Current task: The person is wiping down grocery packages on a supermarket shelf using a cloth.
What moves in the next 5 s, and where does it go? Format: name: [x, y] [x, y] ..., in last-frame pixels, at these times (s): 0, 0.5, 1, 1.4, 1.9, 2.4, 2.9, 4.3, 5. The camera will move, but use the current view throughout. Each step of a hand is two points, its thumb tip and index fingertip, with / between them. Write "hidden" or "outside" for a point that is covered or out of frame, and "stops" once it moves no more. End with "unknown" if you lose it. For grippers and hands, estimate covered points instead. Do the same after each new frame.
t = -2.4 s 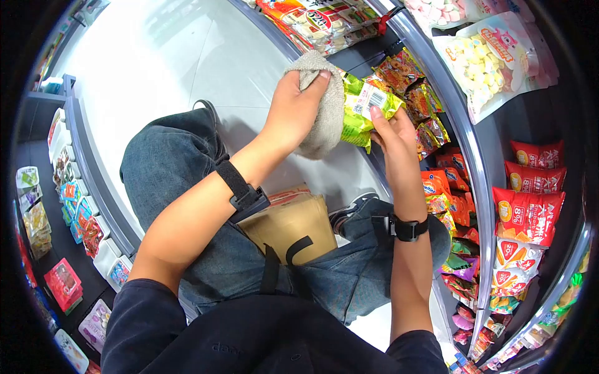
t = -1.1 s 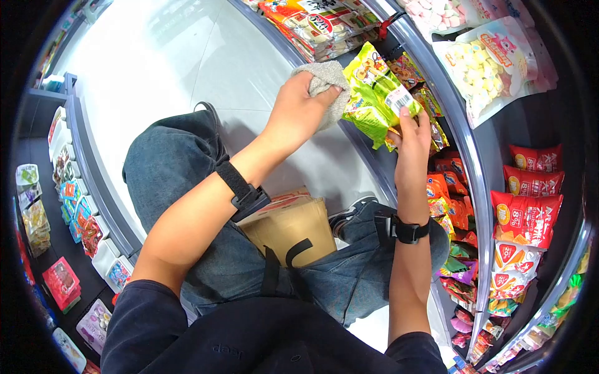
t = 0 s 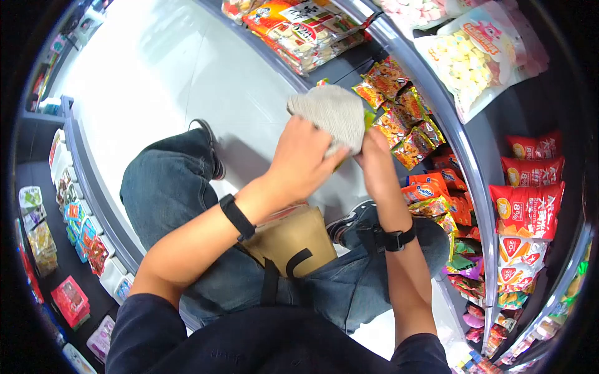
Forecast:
grey cleaning cloth: [329, 114] [305, 135] [360, 166] [365, 166] [370, 166] [353, 144] [364, 123] [332, 97] [321, 101]
yellow-green snack bag: [367, 123] [352, 151] [405, 187] [453, 223] [454, 228] stops
left hand: [341, 147]/[336, 126] [315, 105]/[323, 110] [371, 148]/[369, 146] [370, 135]/[368, 132] [376, 134]/[376, 131] [353, 122]/[355, 119] [370, 138]/[368, 114] [327, 91]/[338, 84] [306, 93]/[325, 88]
right hand: [360, 127]/[344, 127] [389, 145]/[367, 147] [438, 193]/[424, 188] [469, 237]/[463, 230] [476, 238]/[471, 230] [472, 225]/[468, 217] [437, 190]/[433, 174] [383, 107]/[377, 104] [391, 120]/[392, 121]

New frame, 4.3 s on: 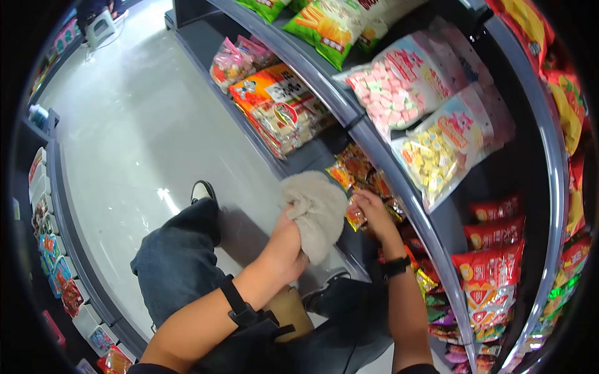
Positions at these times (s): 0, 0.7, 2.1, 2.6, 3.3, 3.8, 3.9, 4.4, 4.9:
grey cleaning cloth: [316, 210] [306, 212] [324, 213] [354, 245] [344, 227] [335, 208] [338, 215] [342, 242] [332, 229]
yellow-green snack bag: [357, 211] [360, 209] [378, 218] [352, 206] [323, 211] [316, 235] [327, 240] [376, 228] [356, 222]
left hand: [313, 207]/[321, 196] [293, 205]/[310, 198] [326, 218]/[335, 202] [353, 270]/[356, 255] [341, 248]/[345, 237] [332, 223]/[343, 216] [338, 228]/[345, 213] [351, 228]/[364, 223] [332, 219]/[352, 213]
right hand: [356, 198]/[351, 194] [361, 202]/[362, 203] [393, 252]/[377, 231] [376, 239]/[363, 220] [359, 244]/[350, 224] [362, 269]/[353, 248] [369, 269]/[358, 250] [414, 257]/[394, 232] [395, 245]/[380, 228]

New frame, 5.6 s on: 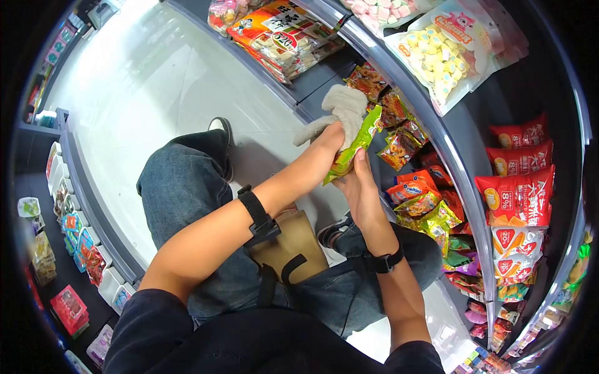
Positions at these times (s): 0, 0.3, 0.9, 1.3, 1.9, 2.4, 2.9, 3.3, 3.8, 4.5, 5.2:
grey cleaning cloth: [342, 112] [353, 125] [331, 112] [361, 139] [349, 138] [374, 163] [384, 179] [370, 173] [362, 166] [355, 164] [354, 164]
yellow-green snack bag: [357, 143] [375, 141] [362, 141] [396, 150] [392, 177] [403, 195] [418, 199] [447, 212] [441, 210] [433, 218] [429, 220]
left hand: [346, 130]/[360, 124] [355, 148]/[368, 143] [346, 157]/[346, 144] [364, 181]/[362, 170] [359, 146]/[349, 134] [377, 176]/[376, 158] [382, 184]/[385, 175] [369, 174]/[372, 167] [361, 166]/[361, 151] [354, 166]/[353, 149] [355, 167]/[349, 146]
right hand: [365, 148]/[348, 138] [384, 146]/[360, 133] [375, 149]/[354, 133] [403, 147]/[381, 129] [419, 182]/[397, 163] [433, 198]/[406, 188] [427, 210]/[426, 203] [453, 221]/[459, 213] [446, 215]/[452, 208] [438, 214]/[441, 209] [439, 224]/[444, 214]

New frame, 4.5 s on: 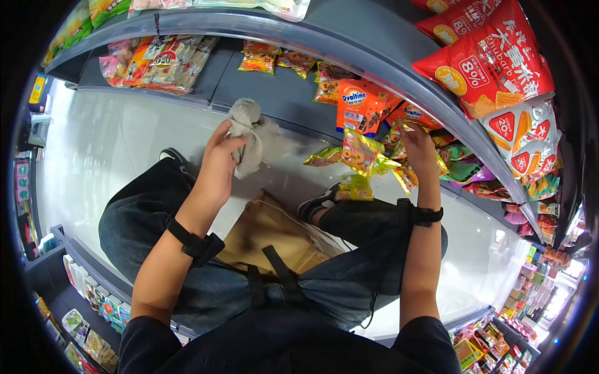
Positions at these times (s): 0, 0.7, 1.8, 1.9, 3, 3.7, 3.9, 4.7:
grey cleaning cloth: [249, 136] [246, 137] [233, 139] [232, 139] [244, 146] [257, 146] [255, 142] [269, 141]
yellow-green snack bag: [401, 140] [401, 143] [401, 137] [394, 140] [376, 173] [376, 173] [376, 173] hidden
left hand: [242, 140]/[242, 120] [241, 141]/[237, 121] [230, 138]/[229, 123] [227, 136]/[226, 122] [233, 141]/[232, 128] [246, 139]/[251, 128] [244, 137]/[250, 125] [261, 136]/[265, 126]
right hand: [404, 133]/[407, 125] [416, 142]/[418, 128] [380, 152]/[378, 142] [394, 146]/[394, 132] [407, 135]/[412, 124] [392, 164]/[394, 160] [389, 160]/[388, 153] [416, 167]/[420, 155]

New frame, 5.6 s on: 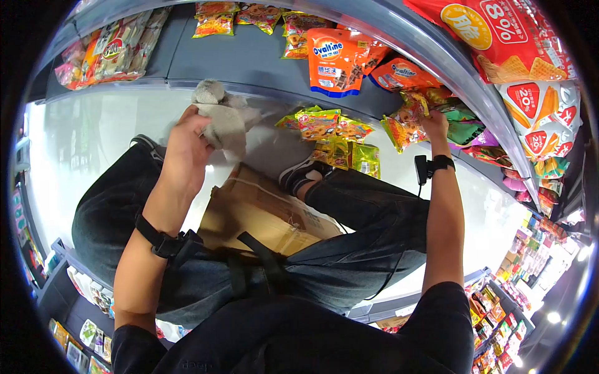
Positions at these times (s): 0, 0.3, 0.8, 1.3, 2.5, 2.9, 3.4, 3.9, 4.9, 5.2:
grey cleaning cloth: [222, 120] [224, 120] [228, 120] [238, 118] [234, 117] [224, 122] [197, 126] [200, 130] [178, 120] [177, 125]
yellow-green snack bag: [404, 127] [401, 127] [393, 141] [370, 160] [363, 141] hidden hidden hidden hidden hidden
yellow-green snack bag: hidden hidden hidden [407, 118] [399, 121] [371, 143] [357, 136] stops
orange Ovaltine pouch: [335, 63] [335, 63] [335, 63] [335, 63] [335, 63] [335, 63] [335, 63] [317, 64] [335, 53] [333, 46]
left hand: [207, 117]/[213, 101] [207, 117]/[215, 101] [211, 118]/[218, 102] [222, 115]/[231, 100] [221, 116]/[230, 101] [214, 123]/[221, 104] [188, 136]/[197, 114] [191, 137]/[197, 119] [169, 126]/[175, 112] [169, 130]/[172, 118]
right hand: [415, 117]/[422, 114] [412, 116]/[419, 110] [405, 134]/[409, 124] [381, 149]/[374, 136] [413, 112]/[419, 106] [385, 133]/[386, 126] [352, 82]/[355, 79] [355, 73]/[355, 67] [364, 27]/[368, 17] [364, 27]/[369, 20]

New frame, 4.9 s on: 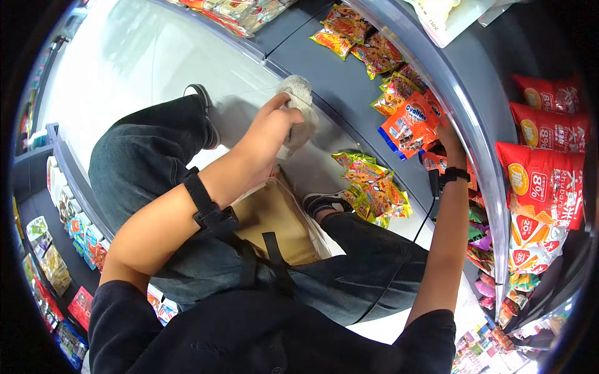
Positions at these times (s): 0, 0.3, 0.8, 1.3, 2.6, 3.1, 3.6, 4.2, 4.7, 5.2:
grey cleaning cloth: [298, 112] [290, 115] [287, 109] [275, 113] [298, 126] [298, 127] [301, 126] [297, 123] [296, 119] [277, 98]
orange Ovaltine pouch: [412, 126] [412, 119] [406, 128] [401, 141] [421, 155] [431, 148] stops
orange Ovaltine pouch: [434, 163] [434, 163] [434, 163] [434, 163] [434, 163] [426, 164] [425, 166] [420, 173] [417, 175] [402, 163]
left hand: [299, 116]/[289, 100] [291, 117]/[279, 102] [294, 119]/[290, 98] [284, 124]/[282, 102] [297, 127]/[291, 108] [297, 127]/[291, 107] [300, 126]/[293, 108] [297, 126]/[291, 108] [294, 125]/[288, 107] [262, 111]/[268, 89]
right hand: [443, 118]/[449, 112] [442, 118]/[448, 114] [439, 130]/[443, 126] [432, 142]/[435, 140] [447, 161]/[452, 151] [456, 179]/[462, 172] [456, 179]/[465, 163] [444, 174]/[449, 169] [448, 165]/[453, 160] [388, 105]/[407, 103]

